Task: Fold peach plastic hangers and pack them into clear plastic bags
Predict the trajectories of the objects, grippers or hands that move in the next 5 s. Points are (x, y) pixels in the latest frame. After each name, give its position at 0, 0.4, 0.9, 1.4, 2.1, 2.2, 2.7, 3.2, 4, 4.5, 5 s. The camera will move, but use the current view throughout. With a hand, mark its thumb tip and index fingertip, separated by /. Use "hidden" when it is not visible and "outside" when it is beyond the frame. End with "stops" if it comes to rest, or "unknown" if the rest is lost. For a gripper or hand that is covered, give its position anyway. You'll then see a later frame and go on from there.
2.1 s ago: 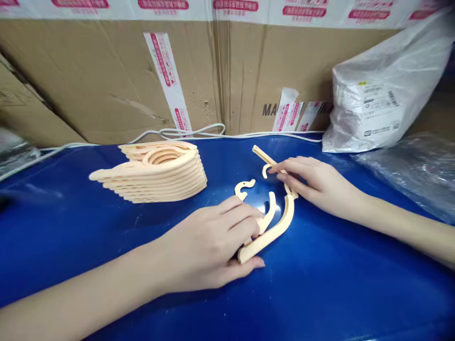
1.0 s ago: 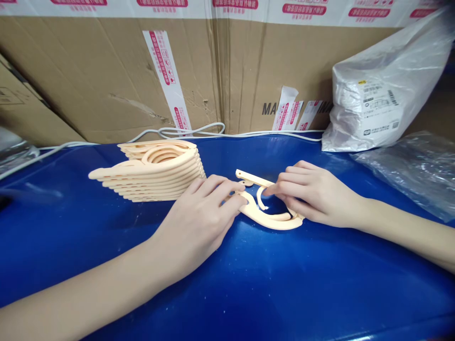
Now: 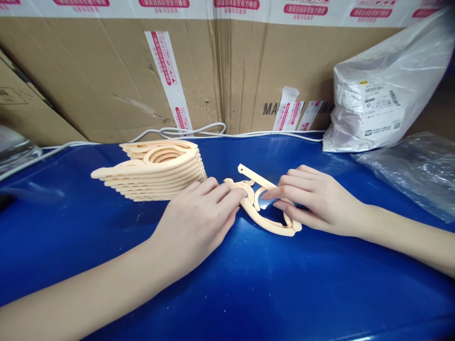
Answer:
peach folding plastic hanger: (263, 204) (260, 206) (255, 209) (254, 212) (243, 211) (241, 210) (235, 205) (237, 203) (245, 209) (247, 207) (246, 198)
small peach hanger clip: hidden hidden hidden hidden hidden (262, 206) (258, 209) (317, 223) (302, 204) (278, 186) (281, 183)
left hand: (235, 203)/(240, 199) (244, 205)/(243, 195) (244, 208)/(234, 203) (246, 212)/(230, 203) (230, 198)/(231, 203) (231, 196)/(236, 197) (227, 198)/(229, 205) (227, 191)/(228, 197) (244, 199)/(236, 198) (255, 219)/(247, 219) (253, 204)/(245, 212)
right hand: (277, 203)/(266, 200) (280, 207)/(261, 202) (275, 214)/(260, 203) (273, 219)/(270, 213) (263, 199)/(266, 185) (271, 190)/(271, 184) (274, 195)/(266, 183) (284, 194)/(262, 196) (273, 192)/(290, 185) (276, 192)/(274, 195) (279, 187)/(274, 189)

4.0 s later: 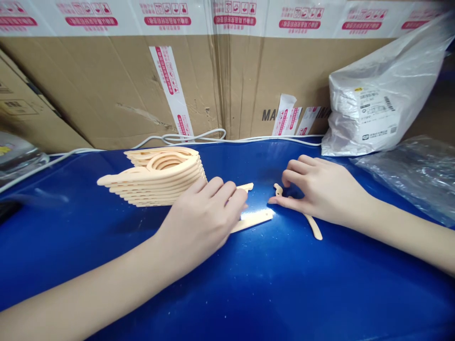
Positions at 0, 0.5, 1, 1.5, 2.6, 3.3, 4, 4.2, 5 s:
peach folding plastic hanger: (243, 214) (246, 212) (245, 204) (246, 203) (248, 205) (246, 206) (247, 209) stops
small peach hanger clip: (299, 208) (275, 191) (278, 189) (274, 197) (273, 201) (271, 201) (275, 207) (276, 208) (280, 212)
left hand: (243, 205)/(236, 204) (253, 224)/(246, 223) (251, 210)/(244, 217) (252, 212)/(250, 217) (251, 215)/(246, 221) (250, 217)/(244, 222) (250, 219)/(246, 223) (249, 218)/(247, 222) (250, 221)/(250, 222)
right hand: (271, 198)/(288, 190) (274, 198)/(272, 200) (276, 193)/(272, 195) (275, 201)/(271, 205) (269, 209)/(277, 208) (268, 209)/(277, 212) (270, 208)/(275, 206) (269, 208)/(277, 206) (269, 214)/(275, 210)

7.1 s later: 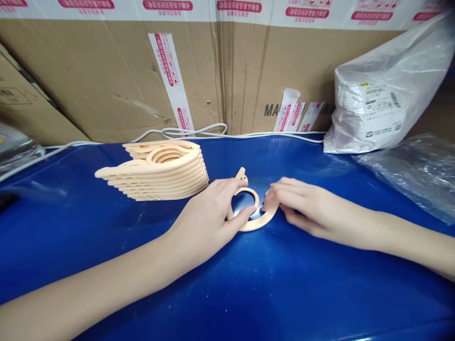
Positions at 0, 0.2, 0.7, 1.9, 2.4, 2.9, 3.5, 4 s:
peach folding plastic hanger: (250, 208) (253, 208) (261, 216) (260, 203) (258, 207) (164, 120) (153, 143) (156, 146)
left hand: (249, 207)/(249, 186) (240, 202)/(252, 194) (238, 207)/(255, 193) (267, 236)/(252, 174) (270, 244)/(254, 175) (158, 139)/(171, 99) (153, 155)/(161, 127) (158, 156)/(166, 131)
right hand: (284, 207)/(269, 214) (282, 193)/(271, 194) (285, 203)/(279, 209) (281, 196)/(299, 205) (280, 197)/(296, 211) (279, 185)/(268, 172) (275, 187)/(266, 174) (275, 187)/(265, 175)

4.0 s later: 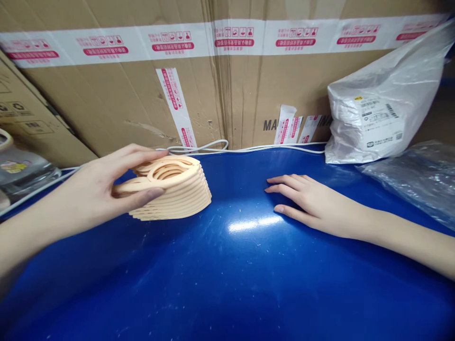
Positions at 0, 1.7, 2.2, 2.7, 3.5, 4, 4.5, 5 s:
right hand: (275, 209)/(266, 194) (275, 212)/(264, 196) (274, 211)/(263, 196) (274, 211)/(264, 195) (274, 211)/(264, 195) (274, 212)/(264, 196) (279, 212)/(267, 195) (282, 203)/(272, 186)

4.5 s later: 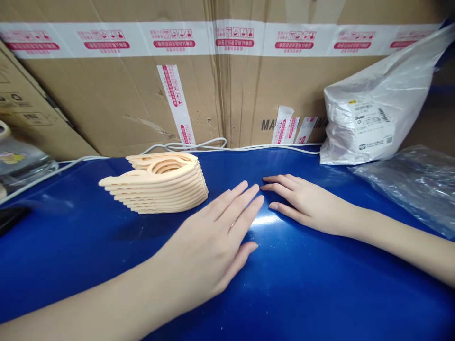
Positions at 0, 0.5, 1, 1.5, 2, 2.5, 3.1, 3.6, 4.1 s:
clear plastic bag: (411, 184) (411, 184) (411, 184) (401, 196) (399, 196) (387, 199) (296, 234) (286, 212) (274, 209)
left hand: (255, 238)/(263, 200) (256, 218)/(249, 191) unknown
right hand: (270, 206)/(260, 191) (274, 198)/(266, 182) (350, 173)/(379, 166) (344, 162)/(352, 164) (355, 173)/(359, 171) (346, 174)/(350, 172) (276, 288)/(285, 254) unknown

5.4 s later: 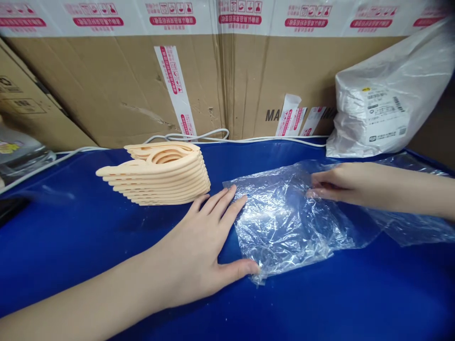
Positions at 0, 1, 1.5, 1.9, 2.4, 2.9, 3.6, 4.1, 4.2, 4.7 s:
peach folding plastic hanger: (154, 159) (154, 159) (154, 159) (154, 159) (154, 159) (154, 159) (156, 158) (249, 183) (264, 214) (271, 220)
clear plastic bag: (295, 220) (291, 224) (290, 227) (290, 220) (281, 216) stops
left hand: (257, 263)/(247, 199) (251, 261)/(244, 194) (257, 282)/(258, 199) (258, 272)/(252, 198) (248, 249)/(252, 198) (211, 199)/(211, 116) (145, 167)/(152, 129) (245, 236)/(240, 161) (254, 247)/(252, 179) (263, 274)/(256, 189)
right hand: (308, 195)/(328, 202) (280, 247)/(251, 201) (280, 252)/(250, 198) (300, 236)/(266, 193) (324, 232)/(282, 182) (327, 183)/(313, 177) (323, 173)/(309, 172) (310, 190)/(297, 195) (299, 212)/(298, 218) (291, 211)/(299, 221)

